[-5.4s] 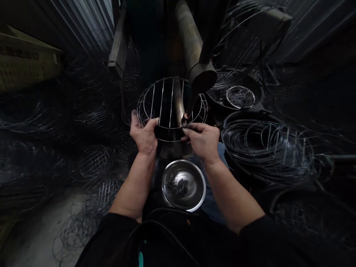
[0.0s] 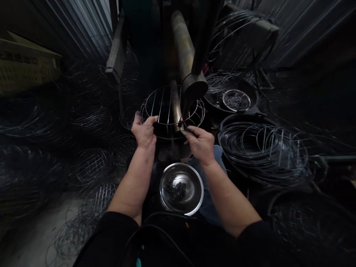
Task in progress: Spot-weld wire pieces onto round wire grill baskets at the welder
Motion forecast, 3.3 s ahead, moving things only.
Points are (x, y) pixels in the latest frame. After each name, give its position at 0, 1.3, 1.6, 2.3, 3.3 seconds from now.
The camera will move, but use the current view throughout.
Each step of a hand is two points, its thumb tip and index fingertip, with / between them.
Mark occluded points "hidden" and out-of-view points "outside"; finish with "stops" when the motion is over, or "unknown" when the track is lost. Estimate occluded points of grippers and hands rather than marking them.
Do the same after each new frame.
left hand: (156, 116)/(138, 108) (154, 109)/(142, 102) (150, 113)/(139, 108) (148, 116)/(136, 110) (152, 115)/(140, 107)
right hand: (183, 130)/(182, 127) (168, 186)/(165, 184) unknown

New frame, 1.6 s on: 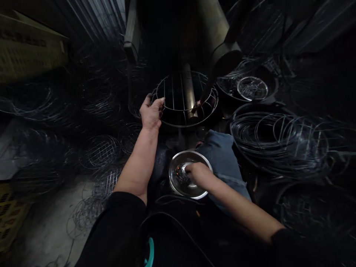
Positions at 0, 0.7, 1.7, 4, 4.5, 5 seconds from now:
left hand: (165, 96)/(152, 91) (162, 99)/(149, 93) (167, 98)/(154, 90) (165, 89)/(159, 84) (163, 102)/(152, 98) (167, 102)/(158, 100)

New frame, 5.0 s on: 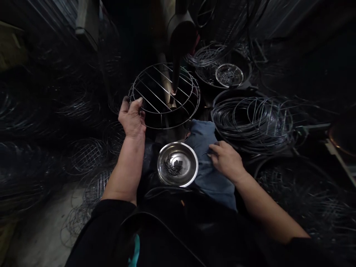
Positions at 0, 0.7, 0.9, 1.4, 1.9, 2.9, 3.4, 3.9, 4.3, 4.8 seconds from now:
round wire grill basket: (164, 96) (160, 93) (159, 92) (162, 85) (161, 84) (160, 87) stops
left hand: (140, 97)/(131, 96) (137, 97)/(126, 95) (138, 96)/(126, 93) (140, 88)/(129, 86) (139, 86)/(127, 84) (139, 86)/(132, 86) (136, 82)/(128, 80) (139, 86)/(126, 80) (139, 87)/(126, 81) (138, 88)/(124, 82)
right hand: (211, 154)/(208, 150) (174, 112)/(169, 114) (174, 112)/(171, 111) (176, 106)/(175, 106) (176, 104)/(174, 104) (174, 106)/(171, 107) unknown

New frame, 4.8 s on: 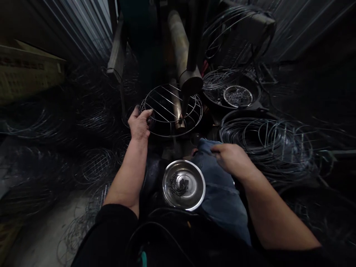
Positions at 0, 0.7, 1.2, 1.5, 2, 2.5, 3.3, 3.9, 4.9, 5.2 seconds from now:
small metal wire piece: hidden (179, 130) (182, 126) (182, 124) (183, 121) (182, 124) hidden hidden hidden hidden
left hand: (152, 110)/(139, 103) (154, 114)/(138, 104) (154, 111)/(139, 103) (155, 110)/(140, 103) (156, 108)/(142, 102) (156, 108)/(143, 103) (157, 108)/(144, 102) (151, 111)/(141, 104) (152, 112)/(141, 106) (142, 100)/(143, 103)
right hand: (212, 154)/(206, 154) (180, 133)/(178, 132) (184, 129)/(182, 128) (184, 128)/(182, 127) (185, 125)/(182, 124) (185, 129)/(181, 128) (198, 127)/(198, 121) (188, 129)/(182, 125) (188, 128)/(186, 127) (189, 129)/(187, 127)

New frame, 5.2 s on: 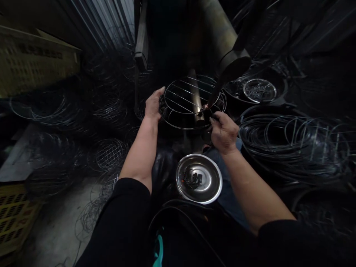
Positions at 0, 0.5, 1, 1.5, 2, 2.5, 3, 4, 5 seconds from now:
round wire grill basket: (193, 102) (185, 113) (185, 113) (185, 114) (188, 112) (192, 110) (192, 111) (192, 107) (195, 97)
small metal wire piece: hidden hidden hidden (204, 173) (203, 176) (235, 170) (205, 175) (202, 128) (207, 115)
left hand: (164, 89)/(163, 92) (156, 112)/(155, 115) (163, 115)/(158, 117) (164, 116)/(157, 119) (166, 117)/(159, 120) (172, 116)/(163, 118) (173, 116)/(164, 117) (173, 113)/(165, 111) (176, 101)/(166, 102)
right hand: (213, 120)/(210, 118) (212, 146)/(209, 140) unknown

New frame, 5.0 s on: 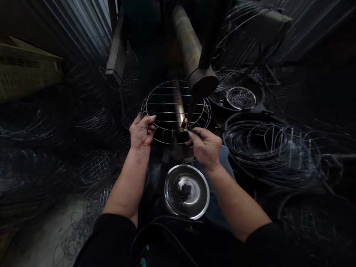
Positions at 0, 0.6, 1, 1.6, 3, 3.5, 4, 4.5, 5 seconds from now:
round wire grill basket: (176, 111) (176, 110) (175, 110) (176, 110) (172, 115) (177, 116) (174, 120) (174, 117) (172, 114)
left hand: (155, 116)/(146, 116) (154, 114)/(146, 115) (154, 114)/(145, 116) (154, 114)/(145, 115) (150, 117)/(136, 112) (156, 123)/(140, 115) (155, 128)/(138, 120) (156, 125)/(143, 117) (155, 123)/(144, 119)
right hand: (190, 132)/(188, 132) (190, 130)/(188, 130) (190, 129)/(187, 128) (188, 130)/(186, 130) (186, 195)/(182, 194) (180, 195)/(177, 197) (167, 190)/(170, 184) (191, 140)/(188, 138) (188, 136)/(186, 136)

